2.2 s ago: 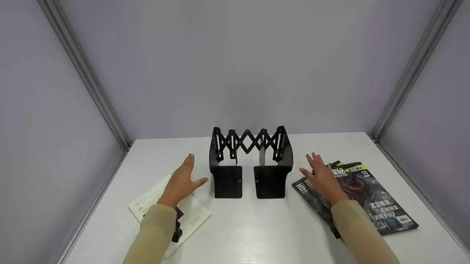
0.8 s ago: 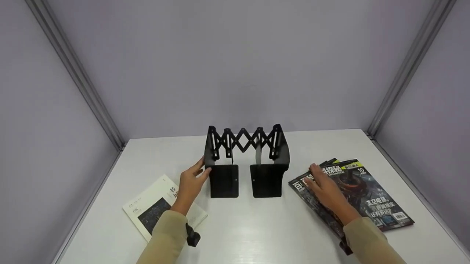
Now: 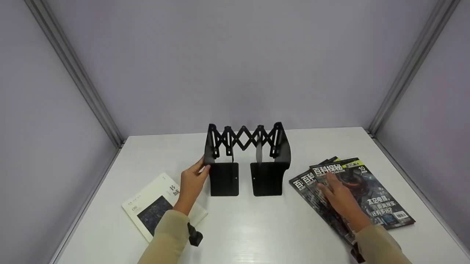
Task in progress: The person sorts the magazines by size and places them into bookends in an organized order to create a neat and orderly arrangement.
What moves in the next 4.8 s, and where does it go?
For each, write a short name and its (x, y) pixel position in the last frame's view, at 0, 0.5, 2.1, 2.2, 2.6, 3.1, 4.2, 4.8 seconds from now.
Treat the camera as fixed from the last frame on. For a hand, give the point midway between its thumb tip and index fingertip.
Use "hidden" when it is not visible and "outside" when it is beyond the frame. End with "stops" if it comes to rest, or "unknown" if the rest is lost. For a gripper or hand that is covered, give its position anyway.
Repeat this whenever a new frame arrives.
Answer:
dark science magazine with green back cover: (362, 192) (362, 192) (364, 195) (365, 195) (366, 197) (367, 197) (370, 199) (365, 201)
right hand: (322, 177) (329, 186) (339, 206) (340, 209) (340, 213) (345, 212) (355, 209) (354, 212)

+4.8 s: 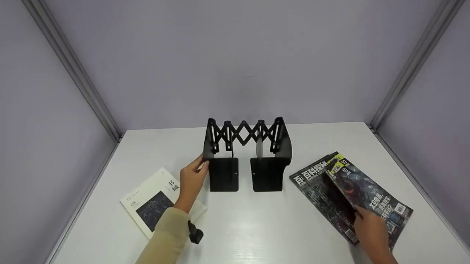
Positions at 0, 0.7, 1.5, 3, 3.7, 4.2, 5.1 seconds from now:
dark science magazine with green back cover: (366, 198) (355, 195) (330, 192) (329, 194) (308, 173) (289, 158) (277, 152)
right hand: (355, 208) (350, 212) (344, 211) (360, 218) (330, 191) (308, 177) (291, 171)

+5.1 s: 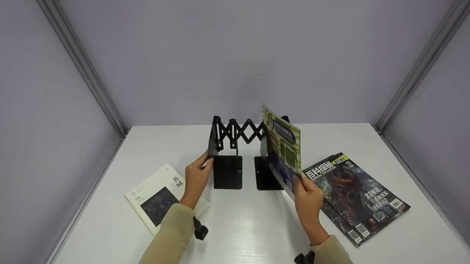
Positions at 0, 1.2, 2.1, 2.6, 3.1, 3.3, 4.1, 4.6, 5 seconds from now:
dark science magazine with green back cover: (281, 151) (273, 151) (268, 151) stops
right hand: (295, 170) (276, 176) (269, 176) (269, 179) (286, 180) (294, 179) (329, 189) (338, 196) (339, 199)

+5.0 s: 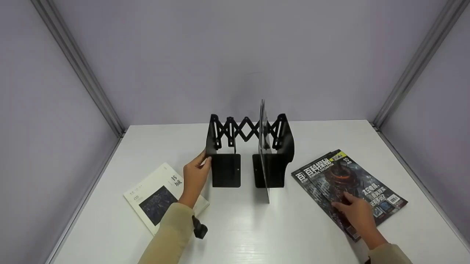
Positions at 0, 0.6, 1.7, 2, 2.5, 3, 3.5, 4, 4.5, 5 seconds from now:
dark science magazine with green back cover: (352, 188) (352, 188) (353, 187) (353, 187) (356, 186) (360, 186) (365, 186) (358, 188) (345, 183) (337, 180)
right hand: (337, 196) (335, 198) (336, 203) (336, 204) (343, 200) (350, 198) (356, 197) (356, 200) (356, 202) (357, 205)

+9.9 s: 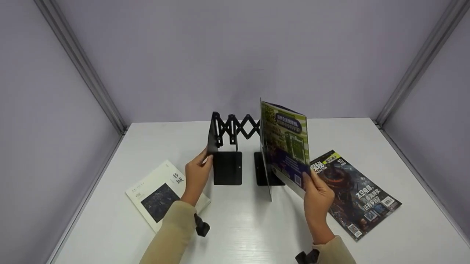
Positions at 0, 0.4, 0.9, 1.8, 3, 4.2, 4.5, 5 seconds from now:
dark science magazine with green back cover: (286, 145) (283, 147) (278, 148) (269, 149) (264, 151) stops
right hand: (307, 167) (301, 170) (289, 171) (276, 175) (274, 178) (312, 186) (318, 188) (325, 192)

